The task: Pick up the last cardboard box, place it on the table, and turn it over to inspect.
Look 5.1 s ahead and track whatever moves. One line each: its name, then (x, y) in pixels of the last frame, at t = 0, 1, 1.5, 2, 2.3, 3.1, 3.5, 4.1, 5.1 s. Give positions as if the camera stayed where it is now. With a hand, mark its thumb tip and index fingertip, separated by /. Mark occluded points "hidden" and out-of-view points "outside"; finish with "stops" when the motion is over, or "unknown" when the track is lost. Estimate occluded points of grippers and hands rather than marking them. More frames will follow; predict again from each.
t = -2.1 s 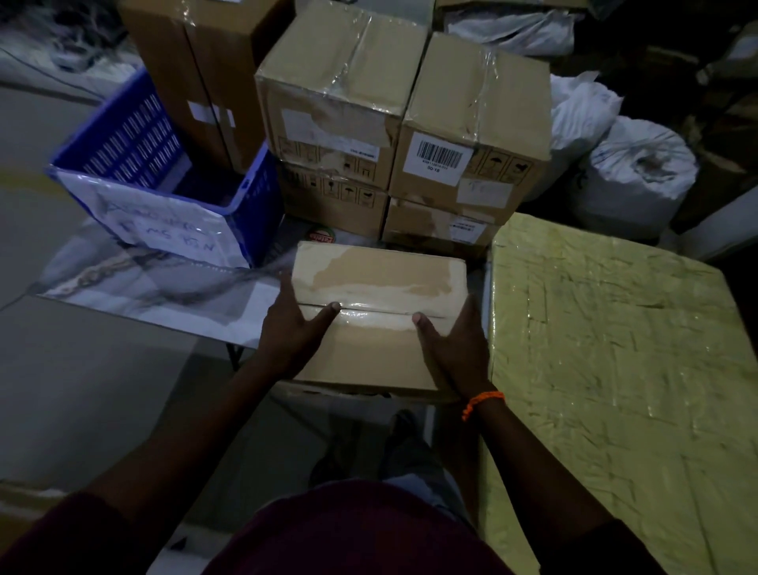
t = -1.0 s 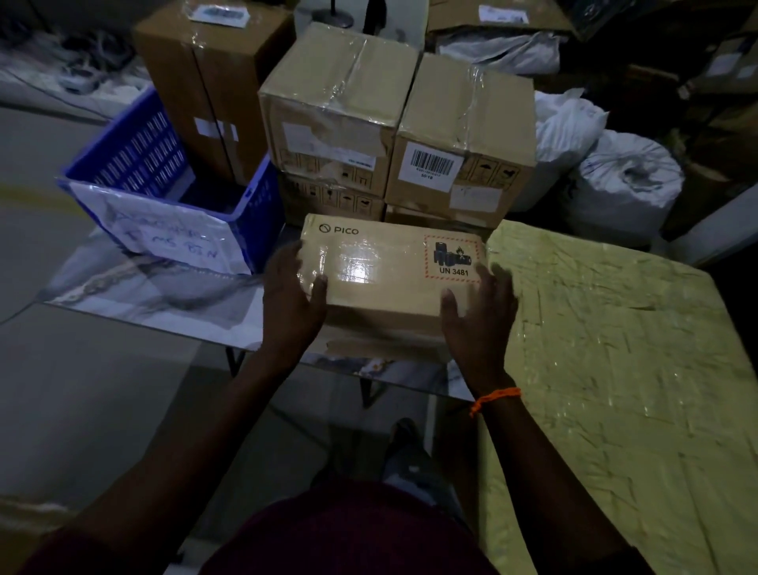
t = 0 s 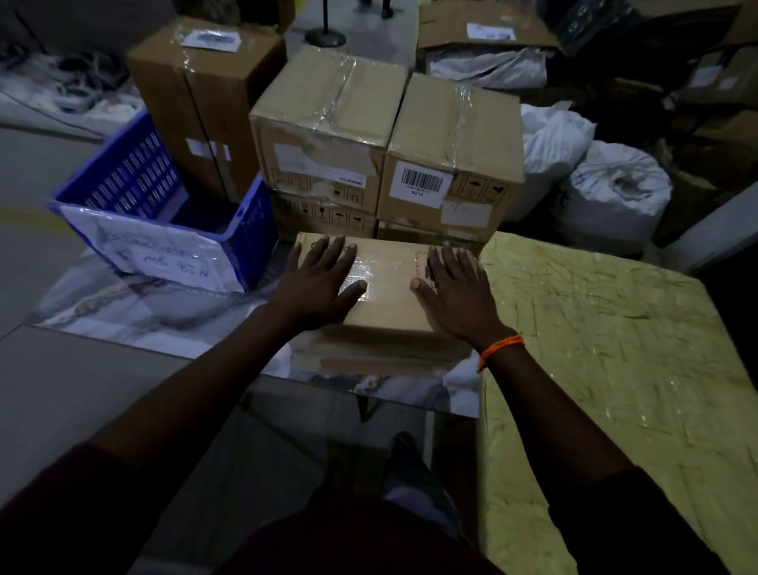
light brown PICO cardboard box: (384, 302) (386, 320) (378, 345) (375, 342) (376, 337) (379, 335) (375, 337) (406, 324) (351, 297)
left hand: (362, 281)/(352, 243) (323, 295)/(295, 260) (301, 349)/(290, 322) (313, 358)/(285, 322) (363, 331)/(356, 297) (356, 343)/(349, 303) (348, 356)/(338, 317) (378, 361)/(364, 316) (308, 307)/(309, 274)
right hand: (417, 278)/(434, 248) (470, 286)/(476, 291) (451, 352)/(463, 342) (436, 356)/(464, 338) (383, 324)/(400, 296) (388, 342)/(402, 304) (391, 352)/(411, 311) (450, 323)/(477, 296) (339, 334)/(330, 294)

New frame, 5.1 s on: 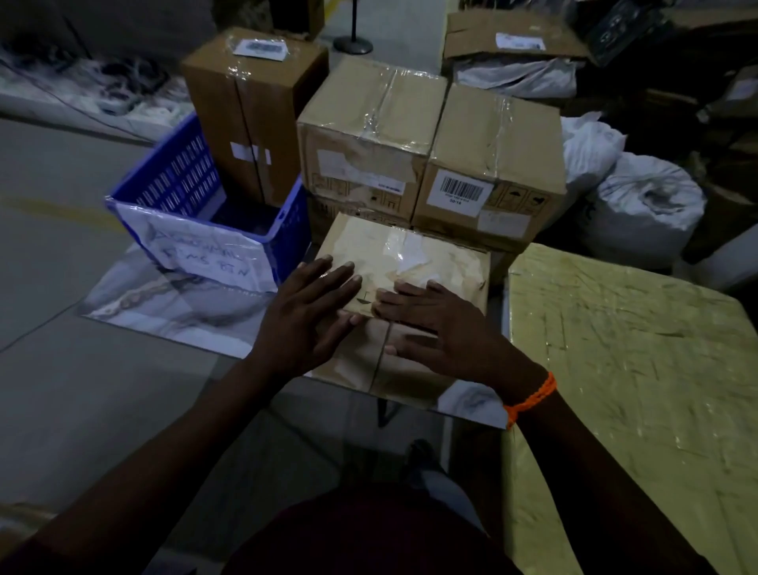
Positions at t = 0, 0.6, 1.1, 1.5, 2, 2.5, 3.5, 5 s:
light brown PICO cardboard box: (397, 302) (397, 309) (401, 306) (397, 318) (360, 361) (372, 362) (392, 343) (415, 301)
left hand: (355, 310)/(355, 278) (388, 280)/(388, 237) (390, 269)/(370, 220) (356, 258)/(347, 255) (254, 305)/(272, 315) (322, 365)/(311, 344) (349, 276)/(326, 266) (410, 267)/(407, 244)
right hand: (388, 338)/(376, 298) (415, 273)/(429, 235) (419, 275)/(460, 230) (446, 276)/(497, 250) (448, 308)/(449, 323) (412, 379)/(425, 359) (441, 294)/(468, 280) (423, 271)/(429, 246)

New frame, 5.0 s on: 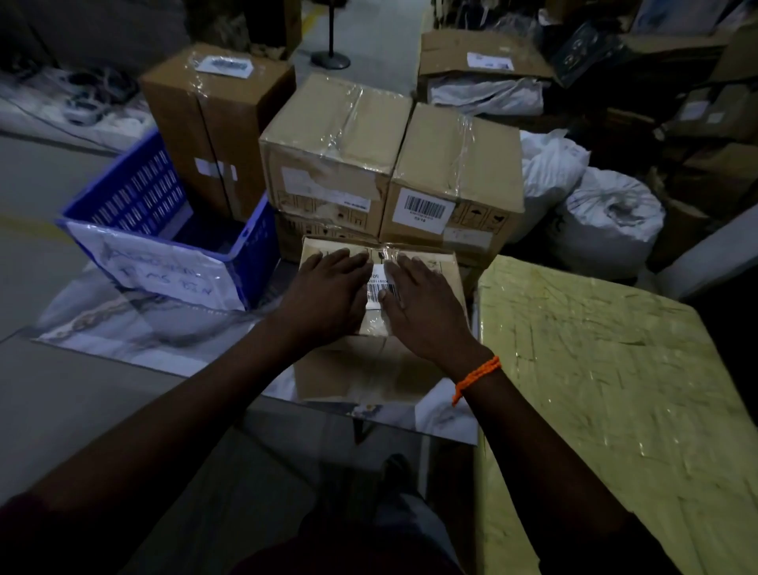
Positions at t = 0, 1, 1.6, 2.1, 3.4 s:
light brown PICO cardboard box: (377, 320) (372, 327) (203, 239) (92, 81) (171, 160)
left hand: (369, 287)/(368, 262) (336, 340)/(308, 281) (111, 141)/(45, 88) outside (113, 138)/(100, 117)
right hand: (383, 291)/(392, 264) (413, 347)/(452, 306) (284, 235)/(330, 204) (165, 79)/(232, 57) (222, 197)/(250, 166)

